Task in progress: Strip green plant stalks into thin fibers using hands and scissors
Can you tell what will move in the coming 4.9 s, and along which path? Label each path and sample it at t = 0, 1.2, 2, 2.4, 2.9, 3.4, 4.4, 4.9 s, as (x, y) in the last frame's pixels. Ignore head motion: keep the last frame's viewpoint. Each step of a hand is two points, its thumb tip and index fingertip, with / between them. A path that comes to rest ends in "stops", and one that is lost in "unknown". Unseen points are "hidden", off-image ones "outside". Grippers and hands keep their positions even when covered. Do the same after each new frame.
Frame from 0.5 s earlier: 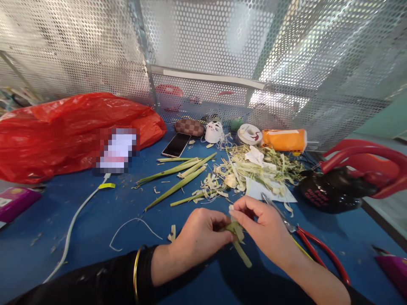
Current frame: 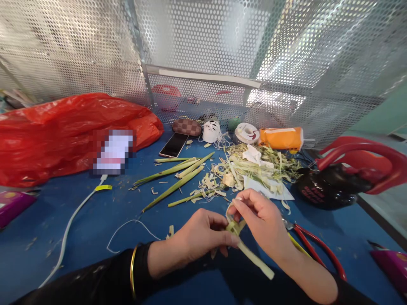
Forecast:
pale green crossed plant strips: (234, 228) (230, 223) (218, 201) (221, 198) (219, 197) (215, 198) (215, 199) (226, 216)
left hand: (242, 240)/(236, 244) (237, 219)/(233, 232) (224, 199)/(221, 204) (230, 206)/(228, 210) (224, 202)/(217, 193) (222, 199)/(218, 196) (219, 198)/(219, 196) (234, 214)/(229, 217)
right hand: (235, 198)/(237, 208) (236, 198)/(235, 195) (242, 210)/(241, 210) (219, 218)/(225, 233) (219, 229)/(226, 244) (244, 207)/(241, 201) (230, 209)/(236, 224) (229, 204)/(230, 214)

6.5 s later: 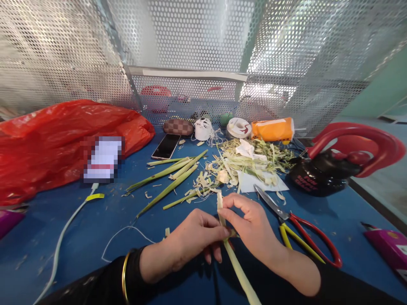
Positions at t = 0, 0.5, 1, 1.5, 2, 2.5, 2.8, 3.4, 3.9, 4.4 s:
pale green crossed plant strips: (225, 229) (210, 202) (217, 216) (219, 220) (210, 203) (209, 202) (219, 214) (223, 228) (222, 228) (214, 208)
left hand: (231, 231)/(233, 249) (215, 196)/(217, 204) (226, 220)/(224, 220) (228, 225)/(221, 227) (215, 198)/(218, 207) (215, 202)/(214, 204) (227, 212)/(224, 218) (234, 229)/(226, 236) (236, 231)/(226, 249) (218, 200)/(220, 213)
right hand: (222, 208)/(226, 217) (232, 195)/(231, 195) (220, 203)/(222, 211) (223, 202)/(226, 211) (219, 206)/(228, 219) (219, 207)/(228, 223) (221, 199)/(226, 212) (226, 198)/(224, 192) (219, 210)/(224, 221) (236, 195)/(229, 190)

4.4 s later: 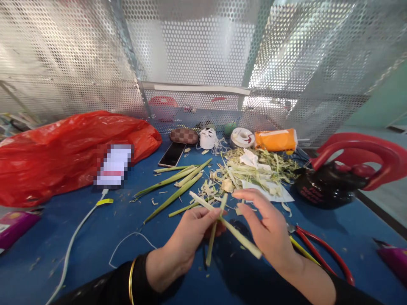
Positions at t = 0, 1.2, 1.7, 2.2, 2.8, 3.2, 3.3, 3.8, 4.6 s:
pale green crossed plant strips: (219, 216) (219, 210) (217, 211) (222, 220) (225, 227) (226, 231) (226, 231) (227, 231) (218, 216)
left hand: (224, 208)/(225, 222) (225, 216)/(226, 207) (223, 213)/(225, 207) (221, 208)/(230, 223) (230, 213)/(234, 231) (238, 230)/(236, 238) (238, 231)/(236, 239) (236, 229)/(236, 238) (221, 210)/(219, 214)
right hand: (242, 204)/(235, 199) (217, 231)/(225, 243) (215, 235)/(228, 249) (233, 207)/(227, 212) (227, 212)/(228, 218) (227, 213)/(229, 222) (228, 212)/(229, 221) (228, 209)/(230, 218) (225, 224)/(234, 237)

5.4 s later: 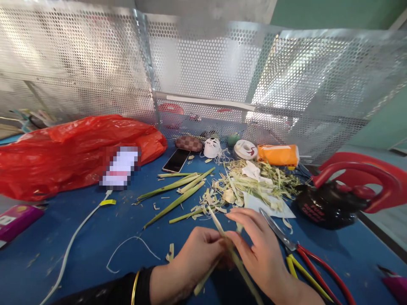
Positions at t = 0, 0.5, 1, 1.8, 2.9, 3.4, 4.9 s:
pale green crossed plant strips: (226, 241) (223, 221) (220, 222) (222, 223) (224, 227) (218, 217) (233, 233)
left hand: (234, 240)/(235, 255) (231, 229)/(228, 220) (228, 227)/(226, 218) (225, 220)/(231, 225) (228, 226)/(229, 229) (221, 212)/(224, 214) (231, 225)/(244, 237)
right hand: (234, 232)/(229, 228) (219, 236)/(215, 243) (219, 241)/(227, 260) (226, 229)/(220, 227) (229, 227)/(228, 239) (241, 223)/(238, 223) (237, 212)/(244, 224)

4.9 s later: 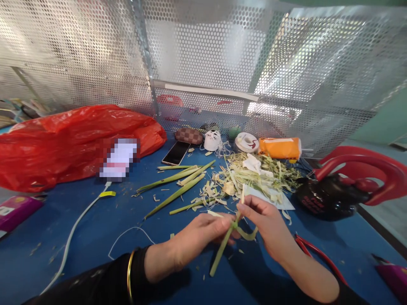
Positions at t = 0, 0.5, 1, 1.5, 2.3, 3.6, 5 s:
pale green crossed plant strips: (233, 225) (226, 220) (228, 211) (232, 218) (235, 229) (216, 211) (220, 213)
left hand: (232, 216)/(244, 228) (227, 208)/(232, 215) (206, 189)/(224, 205) (230, 221)/(229, 211) (227, 227)/(237, 226) (222, 211)/(221, 212) (227, 216)/(227, 220)
right hand: (237, 204)/(244, 216) (237, 204)/(237, 213) (237, 208)/(238, 217) (238, 211)/(240, 223) (237, 211)/(237, 218) (232, 222)/(229, 225) (230, 233)/(218, 229)

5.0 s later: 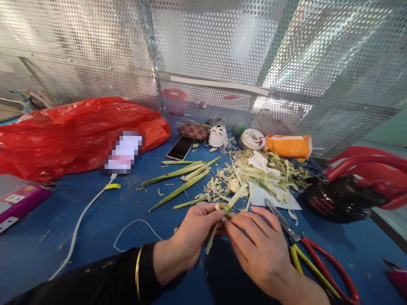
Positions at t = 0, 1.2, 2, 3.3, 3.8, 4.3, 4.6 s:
pale green crossed plant strips: (225, 210) (226, 213) (229, 217) (227, 211) (230, 212) (229, 216) (229, 219)
left hand: (233, 213)/(232, 217) (232, 214)/(232, 217) (235, 219)/(228, 219) (231, 213)/(229, 217) (230, 219)/(231, 221) (228, 223)/(233, 226) (225, 225)/(232, 232)
right hand: (235, 230)/(223, 225) (240, 212)/(237, 216) (240, 216)/(237, 222) (242, 215)/(236, 217) (240, 212)/(245, 225) (237, 217)/(236, 223) (240, 218)/(230, 208)

